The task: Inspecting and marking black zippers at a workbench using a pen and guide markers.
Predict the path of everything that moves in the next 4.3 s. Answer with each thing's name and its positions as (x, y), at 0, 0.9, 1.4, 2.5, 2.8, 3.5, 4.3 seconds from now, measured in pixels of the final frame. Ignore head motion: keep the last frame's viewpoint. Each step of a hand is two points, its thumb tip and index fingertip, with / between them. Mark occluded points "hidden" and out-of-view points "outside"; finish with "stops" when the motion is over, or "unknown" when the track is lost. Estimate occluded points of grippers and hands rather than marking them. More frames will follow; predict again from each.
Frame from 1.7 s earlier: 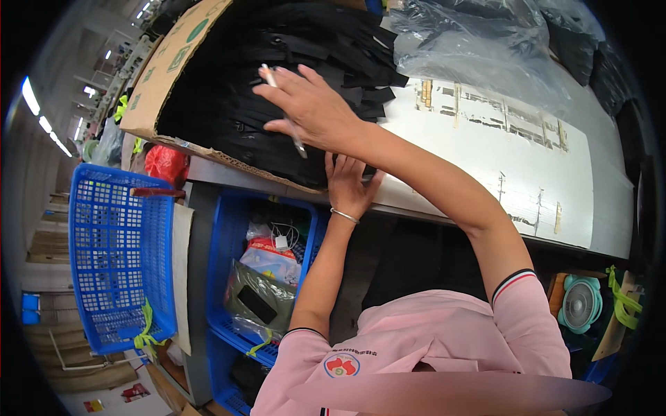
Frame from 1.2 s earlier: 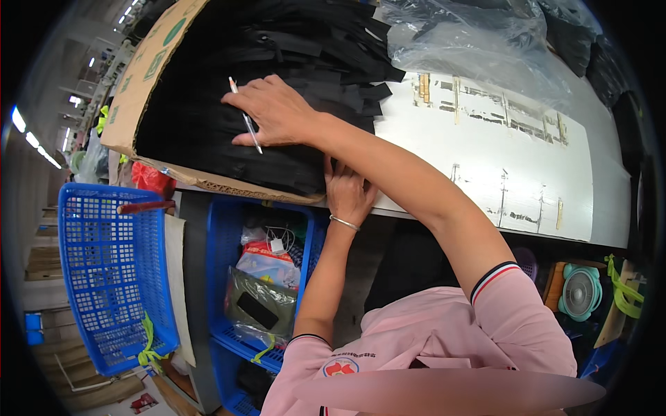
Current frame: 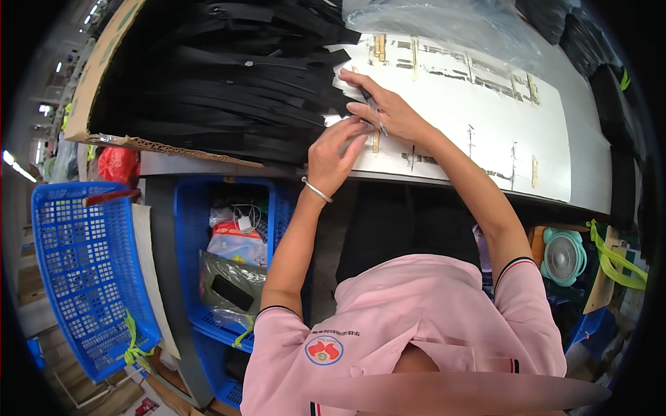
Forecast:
marking pen with black grip: (373, 109) (496, 165) (549, 195) (560, 192) (558, 190) (562, 187) (525, 197)
black zipper: hidden (388, 136) (446, 155) (473, 168) (472, 169) (471, 159) (464, 155)
left hand: (362, 139)/(360, 125) (399, 151)/(400, 124) (395, 122)/(398, 98) (360, 114)/(364, 98) (395, 157)/(403, 135) (402, 177)/(395, 143) (390, 179)/(384, 142)
right hand: (350, 108)/(343, 79) (472, 154)/(468, 138) (531, 179)/(532, 163) (547, 185)/(549, 168) (546, 186)/(546, 169) (548, 181)/(553, 166) (522, 181)/(527, 173)

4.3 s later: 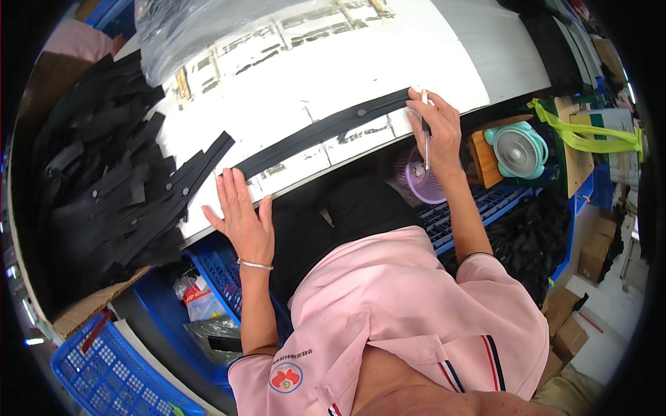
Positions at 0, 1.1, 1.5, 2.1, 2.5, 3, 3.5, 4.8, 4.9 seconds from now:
marking pen with black grip: (426, 130) (296, 134) (296, 139) (366, 112) (361, 106) (357, 108) (356, 111) (424, 85) (422, 86)
black zipper: (323, 130) hidden hidden (317, 134) (317, 134) (308, 137) (313, 135) (323, 130) (322, 131)
right hand: (414, 114)/(414, 103) (263, 147)/(264, 144) (266, 152)/(269, 155) (319, 117)/(313, 121) (324, 113)/(331, 118) (322, 117)/(330, 120) (321, 119)/(326, 120) (389, 86)/(389, 96) (387, 87)/(389, 97)

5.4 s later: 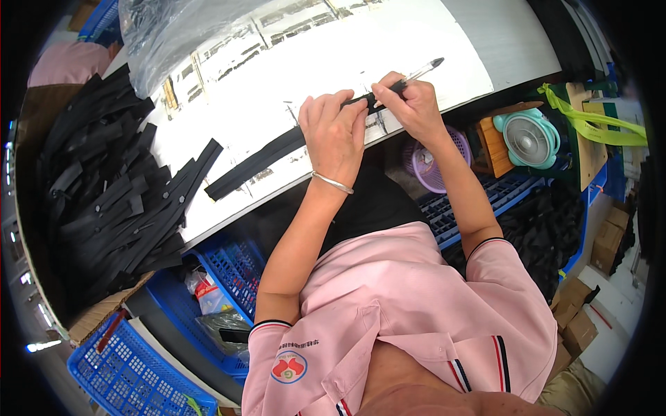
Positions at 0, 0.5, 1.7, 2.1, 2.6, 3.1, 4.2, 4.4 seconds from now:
marking pen with black grip: (408, 80) (429, 81) (385, 151) (427, 133) (400, 129) (276, 133) (342, 101) (339, 104)
black zipper: (309, 131) (303, 133) (288, 36) stops
black zipper: (163, 223) (163, 223) (271, 157) (297, 139) (292, 139) (283, 146) (296, 137) (297, 137)
left hand: (362, 112)/(362, 104) (292, 132)/(292, 116) (312, 152)/(306, 127) (281, 188)/(249, 165) (275, 187)/(235, 167) stops
right hand: (375, 86)/(382, 96) (386, 81)/(385, 81) (362, 142)/(362, 117) (409, 117)/(411, 99) (358, 115)/(356, 96) (247, 152)/(252, 149) (308, 109)/(312, 111) (307, 113)/(312, 117)

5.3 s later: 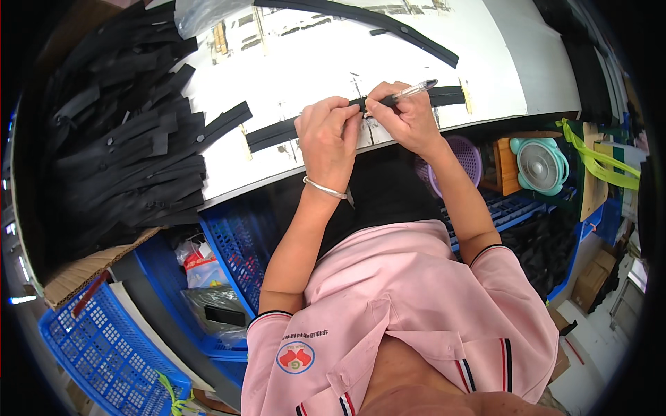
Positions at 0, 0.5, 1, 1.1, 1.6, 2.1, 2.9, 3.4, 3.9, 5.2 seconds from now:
marking pen with black grip: (401, 96) (396, 99) (471, 82) (470, 83) (457, 84) (454, 86) (432, 83) (413, 136) (469, 128) (329, 103)
black zipper: (354, 108) (354, 108) (355, 109) (357, 109) (357, 110) (352, 111) (333, 59) (360, 24) stops
black zipper: (169, 158) (169, 158) (169, 158) (169, 158) (169, 158) (169, 158) (174, 144) (278, 126) (354, 105) (333, 114)
left hand: (357, 116)/(356, 110) (358, 116)/(356, 109) (352, 119)/(350, 111) (360, 115)/(360, 107) (415, 106)/(416, 99) (412, 104)/(413, 97) (217, 129)/(215, 115) (348, 112)/(348, 99) (335, 143)/(325, 110) (313, 153)/(284, 129)
right hand: (371, 102)/(375, 106) (370, 102)/(373, 107) (442, 79)/(438, 85) (440, 79)/(436, 86) (432, 83)/(433, 89) (430, 90)/(429, 98) (401, 65)/(417, 51) (390, 107)/(396, 92) (452, 117)/(457, 102) (298, 111)/(300, 110)

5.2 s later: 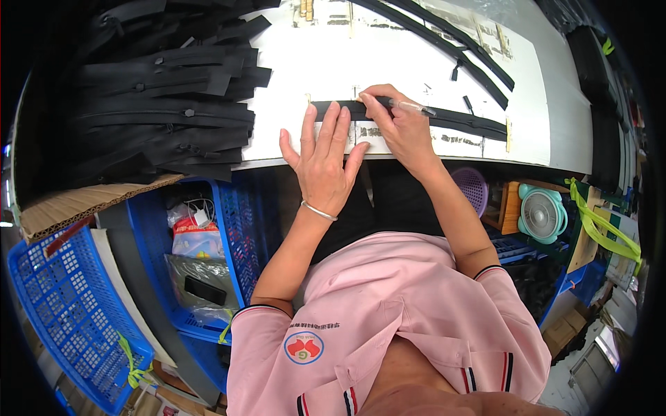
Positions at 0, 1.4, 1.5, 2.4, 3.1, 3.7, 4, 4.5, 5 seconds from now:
marking pen with black grip: (398, 104) (462, 110) (465, 111) (515, 119) (502, 119) (512, 126) (525, 138) (521, 130) (520, 127)
black zipper: (411, 114) (428, 114) (428, 115) (435, 119) (430, 119) (421, 116) (419, 95) (451, 77) (451, 77)
left hand: (364, 145)/(345, 113) (411, 123)/(413, 115) (411, 123)/(413, 115) (410, 119)/(413, 113) (467, 127)/(469, 122) (468, 134)/(474, 120) (439, 121)/(445, 102) (296, 147)/(316, 124) (266, 111)/(275, 96)
right hand: (367, 101)/(366, 101) (437, 100)/(432, 108) (437, 101)/(432, 108) (498, 110)/(489, 113) (485, 110)/(481, 114) (494, 120)/(486, 125) (508, 122)/(499, 121) (503, 115)/(495, 113) (500, 113)/(492, 113)

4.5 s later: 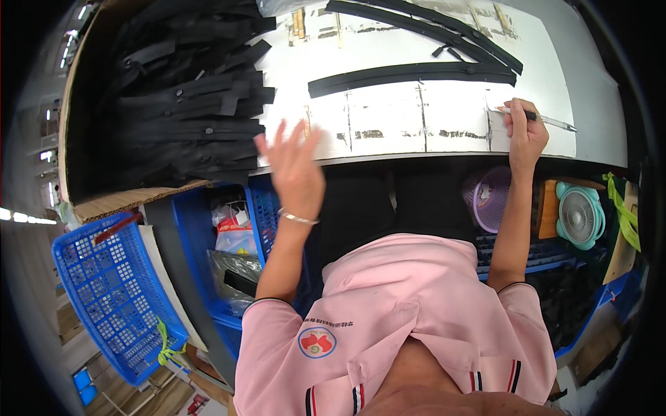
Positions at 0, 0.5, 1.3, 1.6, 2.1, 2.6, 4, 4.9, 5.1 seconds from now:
marking pen with black grip: (536, 118) (533, 114) (422, 145) (482, 145) (515, 148) (518, 146) (460, 131) (393, 102) (388, 104)
black zipper: hidden (201, 136) (307, 106) (380, 92) (415, 106) (413, 114) stops
left hand: (304, 154)/(318, 132) (274, 124)/(280, 111) (396, 106)/(400, 61) (323, 89)/(298, 45) (373, 153)/(375, 116) (306, 129)/(303, 114) (356, 159)/(339, 125) unknown
right hand: (514, 102)/(506, 102) (509, 100)/(501, 101) (409, 135)/(405, 111) (475, 128)/(471, 111) (508, 134)/(510, 117) (511, 134)/(512, 116) (428, 118)/(419, 106) (360, 109)/(362, 106) (359, 116)/(361, 119)

